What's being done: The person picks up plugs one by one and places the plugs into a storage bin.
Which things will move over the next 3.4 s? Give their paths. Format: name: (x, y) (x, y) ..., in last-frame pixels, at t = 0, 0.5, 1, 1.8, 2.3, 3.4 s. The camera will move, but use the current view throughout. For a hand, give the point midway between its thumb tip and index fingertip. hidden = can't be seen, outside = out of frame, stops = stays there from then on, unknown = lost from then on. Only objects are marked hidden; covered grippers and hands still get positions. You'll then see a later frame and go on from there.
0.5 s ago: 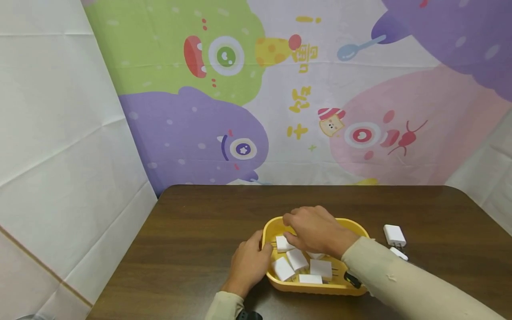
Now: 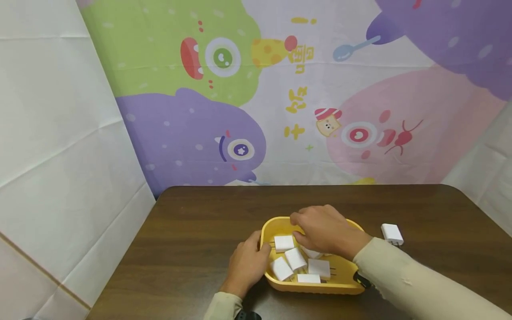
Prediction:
right hand: (289, 226) (305, 228) (326, 228) (352, 242) (365, 255) (384, 302)

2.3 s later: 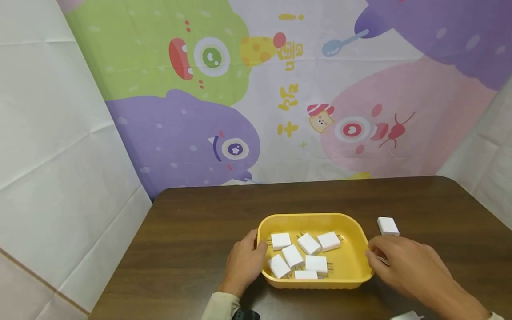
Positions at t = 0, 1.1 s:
right hand: (360, 250) (381, 295)

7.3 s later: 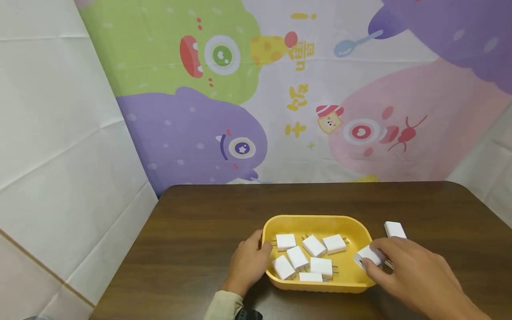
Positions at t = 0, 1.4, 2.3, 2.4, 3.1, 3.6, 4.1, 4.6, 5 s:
white charger plug: (369, 257) (346, 253) (341, 253) (341, 256) (348, 265) stops
right hand: (358, 254) (340, 246) (334, 244) (334, 243) (341, 241) (351, 236) (366, 235) (378, 235) (382, 242)

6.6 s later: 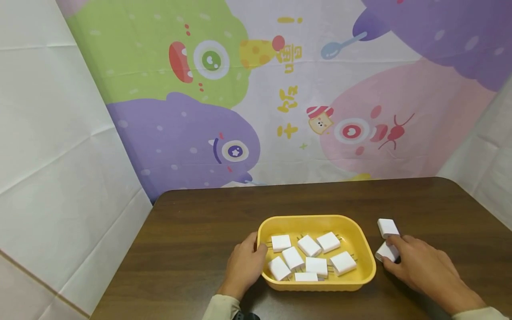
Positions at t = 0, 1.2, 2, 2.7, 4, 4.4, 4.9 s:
white charger plug: (387, 252) (387, 250) (380, 238) (369, 233) (334, 258) stops
right hand: (376, 246) (378, 244) (373, 235) (361, 229) (327, 252) (328, 250) (331, 248)

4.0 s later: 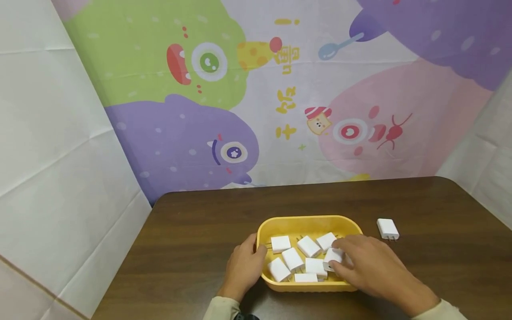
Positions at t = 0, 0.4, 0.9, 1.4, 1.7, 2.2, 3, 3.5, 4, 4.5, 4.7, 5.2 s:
right hand: (326, 252) (327, 250) (330, 248) (335, 246) (342, 244) (357, 247) (366, 251) (368, 243) (370, 233) (369, 224) (369, 219) (366, 212)

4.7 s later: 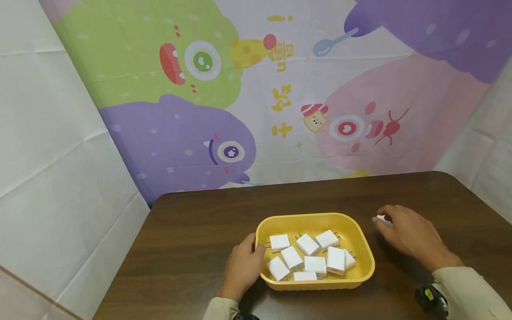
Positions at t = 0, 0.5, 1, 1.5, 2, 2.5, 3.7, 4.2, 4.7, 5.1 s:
white charger plug: (384, 221) (384, 221) (384, 221) (384, 221) (382, 223) (383, 223) (375, 220) (370, 217) (366, 213) (353, 219)
right hand: (367, 216) (365, 209) (363, 209) (365, 212) (369, 215) (369, 215) (362, 211) (358, 208) (354, 206) (342, 211)

